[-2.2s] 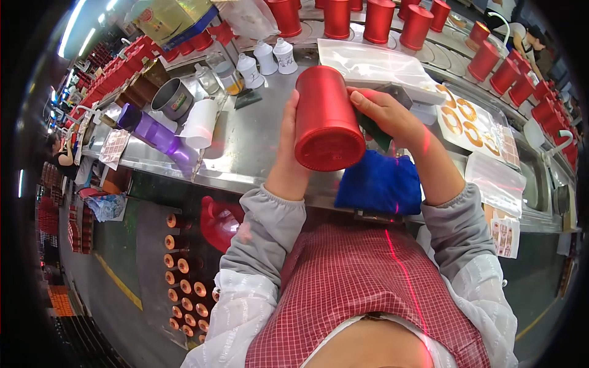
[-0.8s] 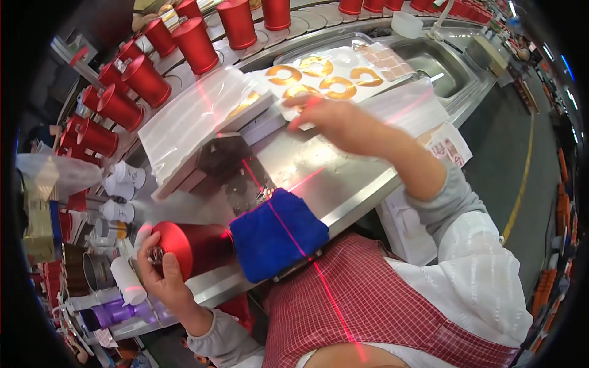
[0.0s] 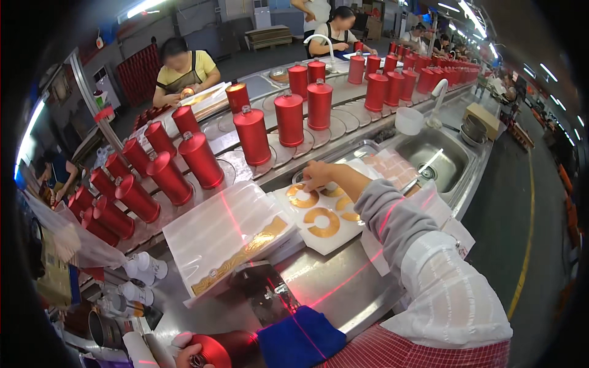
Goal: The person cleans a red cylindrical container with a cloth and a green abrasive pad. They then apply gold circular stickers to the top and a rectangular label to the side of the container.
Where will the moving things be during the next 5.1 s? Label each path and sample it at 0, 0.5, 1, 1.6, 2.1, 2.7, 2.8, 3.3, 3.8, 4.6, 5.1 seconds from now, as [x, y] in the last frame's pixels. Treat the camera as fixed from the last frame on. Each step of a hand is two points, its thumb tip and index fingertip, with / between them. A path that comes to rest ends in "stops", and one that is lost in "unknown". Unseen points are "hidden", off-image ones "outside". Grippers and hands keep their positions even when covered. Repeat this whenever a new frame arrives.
gold ring-shaped sticker: [302, 195] [299, 189] [298, 177] [334, 162] [344, 167] [197, 334] [213, 356] [226, 347] [222, 357] stops
green scraper pad: hidden hidden hidden hidden hidden [233, 343] [237, 344] [255, 344] [242, 343] [237, 342] [236, 340]
left hand: [213, 366]/[196, 345] [208, 366]/[194, 343] [202, 364]/[189, 341] outside/[181, 349] [206, 365]/[194, 343] [211, 361]/[192, 330] [209, 367]/[188, 330] outside/[201, 361] [189, 363]/[175, 354] outside/[187, 339] outside/[188, 339]
right hand: [306, 192]/[307, 183] [303, 184]/[304, 181] [306, 168]/[308, 165] [343, 160]/[349, 158] [349, 157]/[348, 154] [185, 322]/[194, 323] [205, 349]/[216, 345] [218, 332]/[215, 329] [230, 353]/[223, 339] [225, 358]/[211, 331] [225, 351]/[213, 329]

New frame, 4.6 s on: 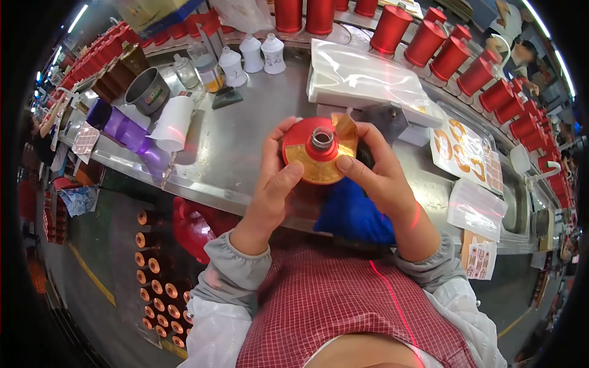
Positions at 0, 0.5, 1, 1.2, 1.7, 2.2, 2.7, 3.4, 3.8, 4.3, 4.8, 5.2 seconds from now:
gold ring-shaped sticker: [322, 162] [324, 161] [323, 163] [323, 164] [321, 164] [322, 163] [323, 153] [319, 154] [317, 148] [318, 151] [318, 148] [323, 152]
green scraper pad: [364, 155] [364, 152] [363, 153] [364, 153] [361, 155] [364, 154] [358, 156] [363, 147] [361, 142] [365, 151] [363, 140] [369, 147]
left hand: [302, 162]/[292, 120] [308, 167]/[293, 120] [307, 166]/[292, 120] [309, 165]/[294, 120] [304, 166]/[292, 122] [286, 148]/[282, 122] [326, 186]/[316, 166] [336, 191]/[347, 182] [333, 187]/[330, 175] [340, 184]/[346, 174] [325, 163]/[285, 126] [322, 163]/[295, 118]
right hand: [337, 160]/[337, 128] [346, 153]/[339, 129] [345, 155]/[340, 128] [342, 156]/[340, 127] [336, 166]/[336, 128] [335, 163]/[336, 127] [328, 162]/[338, 132] [346, 147]/[338, 130] [341, 139]/[335, 119] [343, 150]/[340, 125] [337, 143]/[329, 117] [341, 146]/[345, 134]

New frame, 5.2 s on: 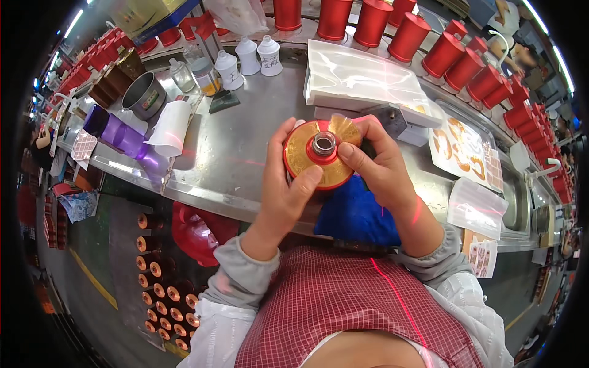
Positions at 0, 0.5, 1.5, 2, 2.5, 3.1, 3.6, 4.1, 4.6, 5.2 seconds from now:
gold ring-shaped sticker: [321, 155] [322, 153] [313, 151] stops
green scraper pad: [367, 150] [366, 148] hidden hidden hidden hidden [343, 185] [372, 125] [343, 134] [342, 130]
left hand: [320, 167]/[292, 122] [326, 169]/[303, 124] [286, 163]/[287, 116] [318, 166]/[289, 119] [310, 161]/[287, 117] [333, 191]/[341, 181] [332, 182]/[279, 117] [326, 186]/[269, 115] [319, 187]/[305, 169] [338, 177]/[279, 122]
right hand: [339, 149]/[343, 137] [331, 124]/[322, 120] [337, 198]/[344, 149] [340, 198]/[341, 151] [342, 196]/[341, 152] [353, 193]/[342, 153] [353, 188]/[359, 179] [369, 110]/[369, 103] [339, 117]/[342, 103] [338, 114]/[337, 95]

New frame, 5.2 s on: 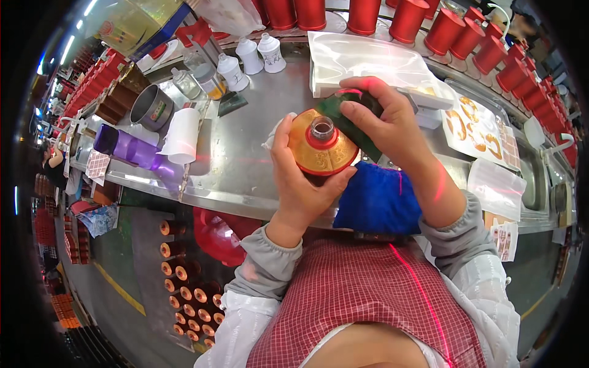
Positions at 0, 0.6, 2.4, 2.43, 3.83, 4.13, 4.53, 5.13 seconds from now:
red cylindrical bottle: [323, 147] [326, 153] [331, 161] [333, 162] [337, 157] [338, 155] [336, 156] [336, 160]
gold ring-shaped sticker: [323, 142] [326, 149] [333, 158] [335, 159] [338, 155] stops
green scraper pad: [352, 121] [356, 99] [347, 119] [348, 119] [330, 107] [318, 88] [352, 117] [351, 116]
left hand: [352, 169]/[287, 120] [350, 187]/[290, 113] [338, 194]/[298, 132] [337, 192]/[304, 141] [343, 177]/[323, 126] [342, 179]/[328, 125] [335, 181]/[318, 115] [340, 201]/[291, 158]
right hand: [346, 105]/[343, 86] [349, 86]/[349, 71] [337, 104]/[334, 93] [338, 104]/[335, 93] [315, 106]/[310, 89] [311, 104]/[307, 87] [339, 106]/[339, 97] [343, 105]/[341, 98]

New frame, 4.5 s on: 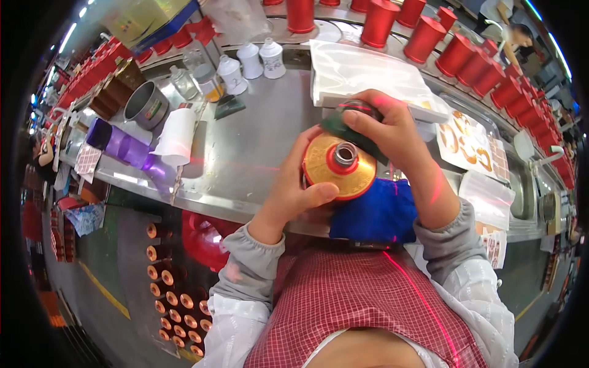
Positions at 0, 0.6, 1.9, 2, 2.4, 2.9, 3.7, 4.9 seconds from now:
red cylindrical bottle: [339, 167] [338, 170] [339, 174] [337, 168] [336, 167] [334, 162] [325, 161] [328, 167]
gold ring-shaped sticker: [341, 164] [341, 165] [340, 172] [338, 164] [338, 165] [336, 158] [319, 155] [324, 159]
green scraper pad: [354, 129] [353, 128] [326, 132] [332, 99] [376, 179] [359, 191] [343, 184] hidden
left hand: [339, 191]/[320, 125] [339, 211]/[294, 167] [348, 206]/[321, 134] [348, 204]/[321, 131] [348, 209]/[319, 130] [351, 197]/[304, 131] [335, 204]/[288, 130] [340, 201]/[318, 184]
right hand: [344, 117]/[342, 108] [347, 117]/[344, 110] [314, 117]/[308, 99] [321, 113]/[320, 99] [373, 190]/[382, 174] [368, 213]/[368, 200] [347, 210]/[363, 195] [353, 169]/[351, 132]

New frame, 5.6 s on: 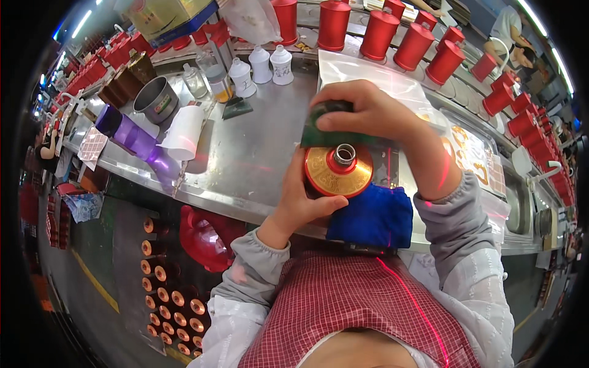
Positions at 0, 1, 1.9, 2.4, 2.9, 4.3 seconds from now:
red cylindrical bottle: [338, 169] [357, 174] [387, 176] [399, 177] [398, 175] [390, 173]
gold ring-shaped sticker: [340, 167] [368, 131] hidden hidden hidden hidden
green scraper pad: [331, 127] hidden hidden [427, 188] hidden hidden
left hand: [346, 200]/[319, 134] [365, 179]/[344, 122] [389, 146]/[384, 143] [406, 142]/[399, 145] [405, 143]/[393, 139] [375, 220]/[366, 168]
right hand: [327, 111]/[320, 97] [375, 203]/[393, 134] [402, 174]/[402, 151] [418, 199]/[421, 146] [401, 233]/[423, 178] [390, 221]/[409, 184]

